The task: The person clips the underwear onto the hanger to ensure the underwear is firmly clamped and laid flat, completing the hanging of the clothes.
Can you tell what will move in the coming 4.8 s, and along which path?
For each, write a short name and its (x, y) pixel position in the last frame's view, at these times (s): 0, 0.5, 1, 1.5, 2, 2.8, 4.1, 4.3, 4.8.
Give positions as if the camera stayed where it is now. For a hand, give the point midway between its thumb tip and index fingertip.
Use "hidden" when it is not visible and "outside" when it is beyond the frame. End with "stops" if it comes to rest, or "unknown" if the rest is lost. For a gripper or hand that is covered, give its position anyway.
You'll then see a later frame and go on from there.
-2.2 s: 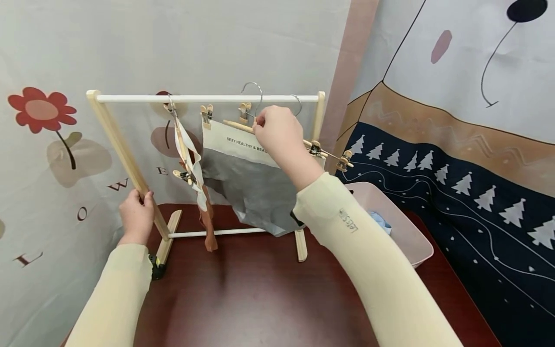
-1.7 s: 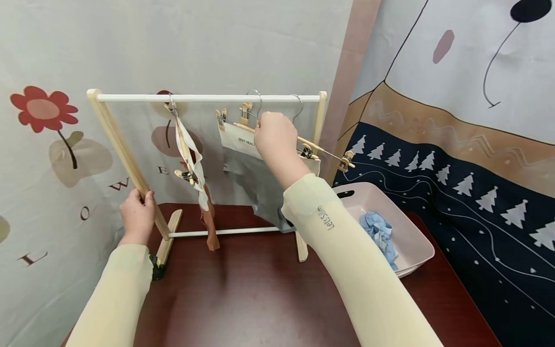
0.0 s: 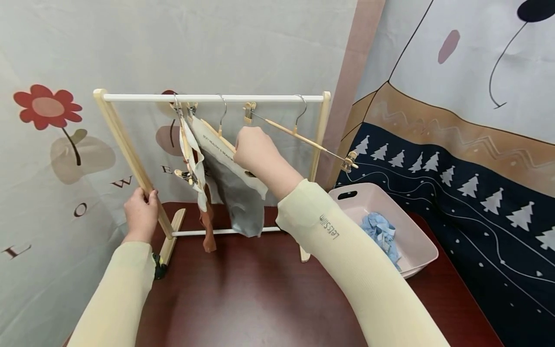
light blue underwear: (382, 235) (382, 235) (382, 235) (382, 235) (382, 235) (382, 235) (367, 245) stops
pink plastic basket: (385, 229) (385, 229) (385, 229) (385, 229) (380, 232) (375, 235) (364, 239) stops
left hand: (143, 192) (143, 193) (143, 193) (142, 193) (140, 193) (184, 258) (350, 242) (353, 249) (344, 258)
right hand: (238, 153) (232, 137) (287, 158) (326, 232) (360, 266) (351, 278) (339, 286) stops

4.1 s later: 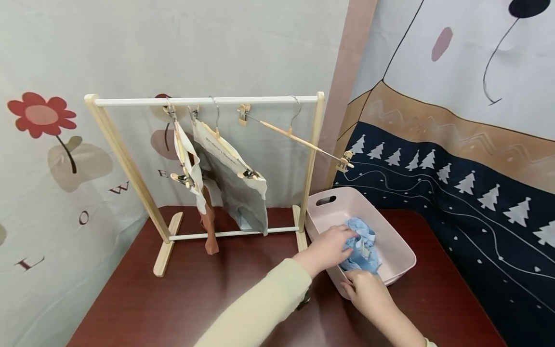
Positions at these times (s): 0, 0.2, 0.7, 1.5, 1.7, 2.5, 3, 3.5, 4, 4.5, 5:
light blue underwear: (362, 246) (362, 245) (361, 243) (352, 245) (349, 242) (317, 224) (299, 224) (292, 229) (267, 243) (270, 286) (270, 289)
left hand: (348, 243) (352, 250) (342, 259) (337, 224) (334, 212) (293, 179) (283, 171) (263, 181) (262, 188) (275, 239) (268, 263)
right hand: (338, 287) (339, 288) (340, 287) (339, 285) (341, 285) (350, 284) (356, 280) (359, 279) (360, 279) (354, 273) (309, 277)

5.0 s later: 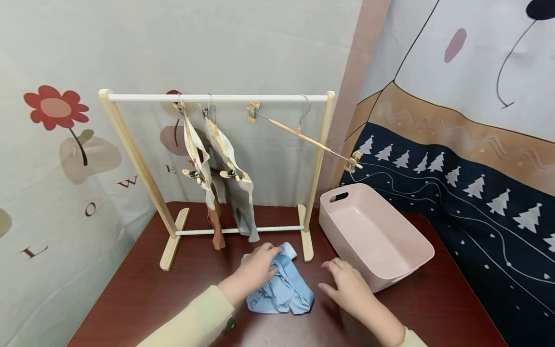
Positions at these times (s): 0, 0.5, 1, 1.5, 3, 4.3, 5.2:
light blue underwear: (281, 285) (280, 288) (279, 284) (285, 274) (287, 277) (289, 273) (299, 262)
left hand: (273, 261) (282, 275) (270, 266) (253, 258) (231, 244) (212, 240) (223, 242)
right hand: (314, 276) (291, 292) (295, 301) (316, 279) (334, 260) (352, 244) (362, 232)

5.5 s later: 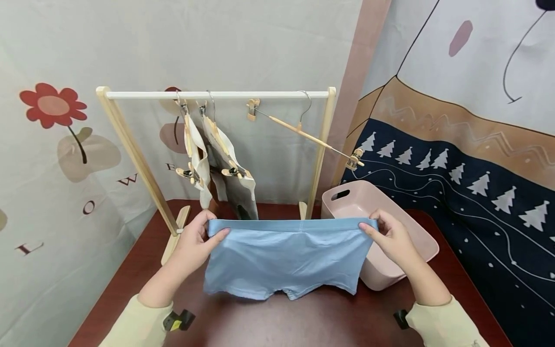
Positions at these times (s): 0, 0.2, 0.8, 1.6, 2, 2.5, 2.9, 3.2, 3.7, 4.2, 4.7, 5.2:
light blue underwear: (290, 256) (291, 257) (290, 260) (284, 303) (283, 296) (285, 296) (287, 296) (289, 296) stops
left hand: (215, 231) (216, 233) (208, 234) (221, 260) (220, 244) (243, 269) (245, 285) (249, 279) (252, 274) (252, 269) (244, 264) (185, 247)
right hand: (359, 228) (358, 222) (361, 225) (328, 252) (328, 244) (309, 264) (320, 278) (315, 276) (314, 276) (309, 271) (310, 267) (305, 217)

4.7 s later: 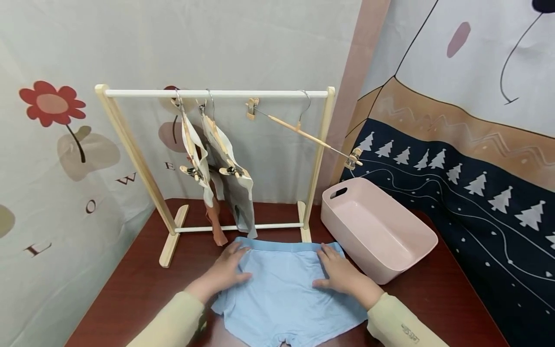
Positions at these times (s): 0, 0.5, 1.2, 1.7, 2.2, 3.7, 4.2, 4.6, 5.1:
wooden clip hanger: (298, 130) (298, 130) (299, 131) (300, 132) (299, 130) (312, 182) (314, 211) (305, 228) (295, 239)
left hand: (242, 263) (184, 246) (141, 183) (146, 188) (144, 189) (145, 190) (145, 189) (138, 189) (179, 237)
right hand: (308, 266) (304, 216) (300, 138) (301, 134) (301, 135) (313, 186) (314, 216) (309, 233) (297, 243)

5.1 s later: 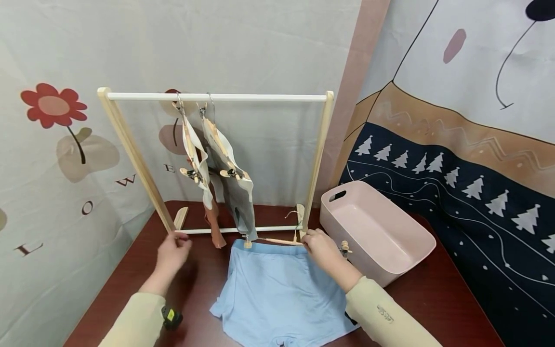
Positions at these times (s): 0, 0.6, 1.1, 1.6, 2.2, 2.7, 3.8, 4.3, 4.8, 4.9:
wooden clip hanger: (294, 242) (287, 244) (289, 244) (287, 243) (284, 241) (282, 240) (283, 242) (286, 238) stops
left hand: (178, 239) (221, 260) stops
right hand: (296, 245) (287, 247) (289, 246) (284, 242) (276, 238) (274, 234) (233, 238) (234, 228) (238, 225) (237, 224)

